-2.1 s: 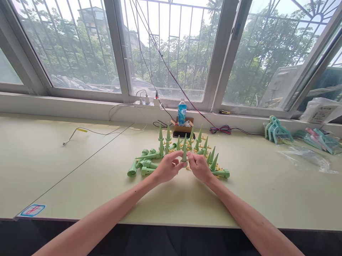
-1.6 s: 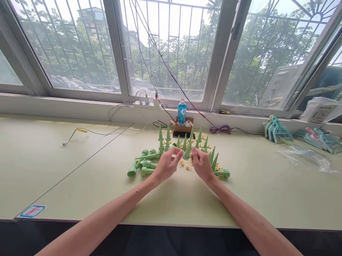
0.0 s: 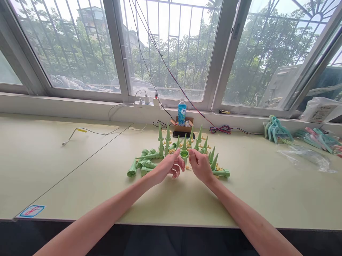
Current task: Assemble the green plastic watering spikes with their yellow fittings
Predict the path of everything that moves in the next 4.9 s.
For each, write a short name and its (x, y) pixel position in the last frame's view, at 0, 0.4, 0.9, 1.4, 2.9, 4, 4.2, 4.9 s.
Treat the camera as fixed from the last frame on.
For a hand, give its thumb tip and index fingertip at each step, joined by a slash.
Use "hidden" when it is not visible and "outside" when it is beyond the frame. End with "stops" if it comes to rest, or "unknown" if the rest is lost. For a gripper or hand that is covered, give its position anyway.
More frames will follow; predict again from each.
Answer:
left hand: (181, 148)/(183, 168) (183, 152)/(186, 163) (188, 163)/(185, 161) (188, 162)/(182, 164) (188, 161)/(181, 163) (188, 162)/(185, 165) stops

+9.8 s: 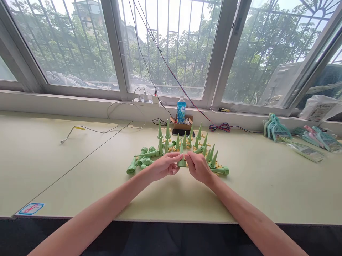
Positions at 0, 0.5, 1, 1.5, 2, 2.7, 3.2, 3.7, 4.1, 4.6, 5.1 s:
green plastic watering spike: (182, 156) (183, 154) (183, 154) (182, 153) (181, 152) (183, 150) (182, 150) (178, 149) (178, 150) (176, 150) (174, 154)
left hand: (184, 156)/(182, 161) (186, 156)/(180, 163) (187, 157)/(180, 162) (185, 152)/(182, 160) (184, 153)/(183, 164) (184, 153)/(183, 164) (183, 150)/(182, 163) (184, 150)/(181, 157) (182, 151)/(177, 158) (178, 153)/(173, 158) (176, 153)/(173, 155)
right hand: (186, 156)/(192, 164) (188, 154)/(192, 163) (187, 153)/(191, 162) (185, 154)/(192, 162) (182, 158)/(189, 164) (180, 159)/(188, 165) (179, 160)/(188, 167) (181, 158)/(191, 165) (190, 150)/(193, 160) (190, 149)/(192, 160) (187, 150)/(192, 159)

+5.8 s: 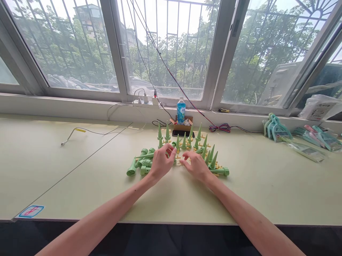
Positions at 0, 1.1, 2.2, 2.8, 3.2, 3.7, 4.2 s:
left hand: (177, 149)/(175, 154) (180, 153)/(179, 158) (183, 159)/(183, 164) (183, 160)/(182, 166) stops
right hand: (181, 160)/(182, 159) (184, 163)/(184, 163) (184, 162)/(185, 165) (184, 162)/(186, 166) (183, 162)/(186, 166) (184, 160)/(184, 164) (185, 160)/(183, 163)

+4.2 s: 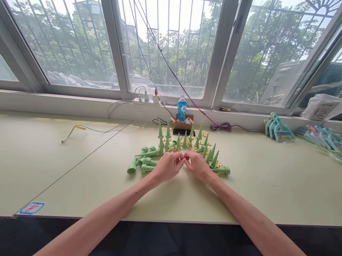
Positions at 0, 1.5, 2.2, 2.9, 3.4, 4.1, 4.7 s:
left hand: (183, 160)/(182, 166) (185, 163)/(184, 170) (185, 161)/(185, 165) (182, 158)/(182, 161) (177, 152)/(176, 154) (175, 154)/(173, 157) (175, 153)/(172, 158)
right hand: (185, 159)/(184, 162) (187, 162)/(187, 165) (186, 161)/(186, 165) (186, 160)/(186, 162) (187, 160)/(185, 159) (187, 157)/(185, 160) (186, 154)/(184, 154)

